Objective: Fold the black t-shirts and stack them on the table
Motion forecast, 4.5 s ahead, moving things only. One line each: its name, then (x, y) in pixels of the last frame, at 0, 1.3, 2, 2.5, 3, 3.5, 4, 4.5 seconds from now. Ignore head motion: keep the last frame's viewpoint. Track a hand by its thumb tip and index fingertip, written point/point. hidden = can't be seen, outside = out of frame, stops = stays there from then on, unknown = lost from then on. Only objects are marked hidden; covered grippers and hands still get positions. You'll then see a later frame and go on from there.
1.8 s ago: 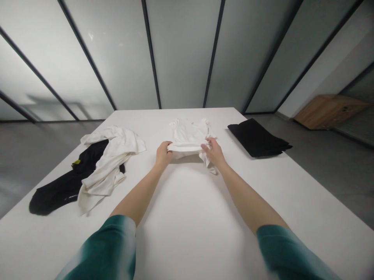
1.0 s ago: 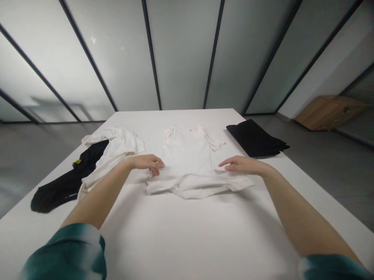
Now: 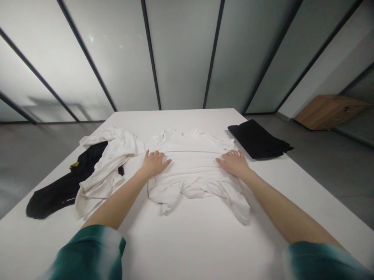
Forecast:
left hand: (170, 160)/(164, 154) (179, 156)/(176, 148) (180, 156)/(176, 148) (181, 157)/(179, 149) (183, 161)/(183, 154) stops
right hand: (217, 159)/(222, 157) (227, 144)/(231, 142) (229, 136)/(228, 136) (226, 131)/(228, 132) (200, 133)/(198, 136) (213, 145)/(216, 149) (216, 152)/(221, 157) (208, 148)/(209, 142)

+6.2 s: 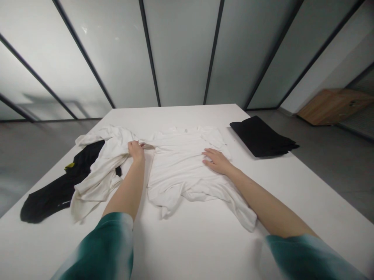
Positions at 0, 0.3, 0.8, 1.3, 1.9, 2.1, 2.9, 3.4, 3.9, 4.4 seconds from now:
left hand: (137, 140)/(140, 142) (147, 143)/(145, 139) (147, 147)/(148, 140) (147, 143)/(135, 135) (149, 149)/(147, 143) (148, 146)/(146, 142) (172, 132)/(177, 125) (167, 150)/(171, 146) (162, 148)/(163, 147) (171, 152)/(172, 153)

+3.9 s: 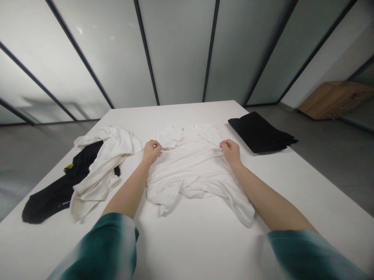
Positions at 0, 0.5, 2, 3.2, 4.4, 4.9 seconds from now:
white t-shirt: (191, 163) (192, 163) (189, 158) (189, 143) (189, 148) (190, 148)
left hand: (160, 146)/(161, 146) (169, 150)/(171, 151) (174, 154)/(168, 144) (157, 164)/(161, 161) (155, 163)/(154, 155) (155, 161)/(153, 161)
right hand: (222, 144)/(220, 146) (221, 144)/(219, 147) (202, 154)/(205, 144) (226, 161)/(222, 155) (228, 157)/(226, 155) (230, 155)/(229, 156)

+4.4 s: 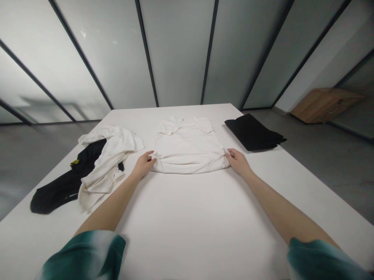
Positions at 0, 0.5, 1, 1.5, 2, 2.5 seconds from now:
white t-shirt: (189, 146) (190, 146) (188, 145) (189, 143) (187, 139) (190, 167)
left hand: (157, 159)/(155, 153) (156, 157)/(155, 158) (151, 154)/(149, 150) (151, 148)/(152, 145) (168, 151)/(164, 143) (161, 174)/(158, 171)
right hand: (224, 154)/(223, 153) (226, 153)/(226, 154) (229, 153)/(230, 148) (230, 146)/(225, 142) (207, 149)/(210, 140) (222, 173)/(221, 168)

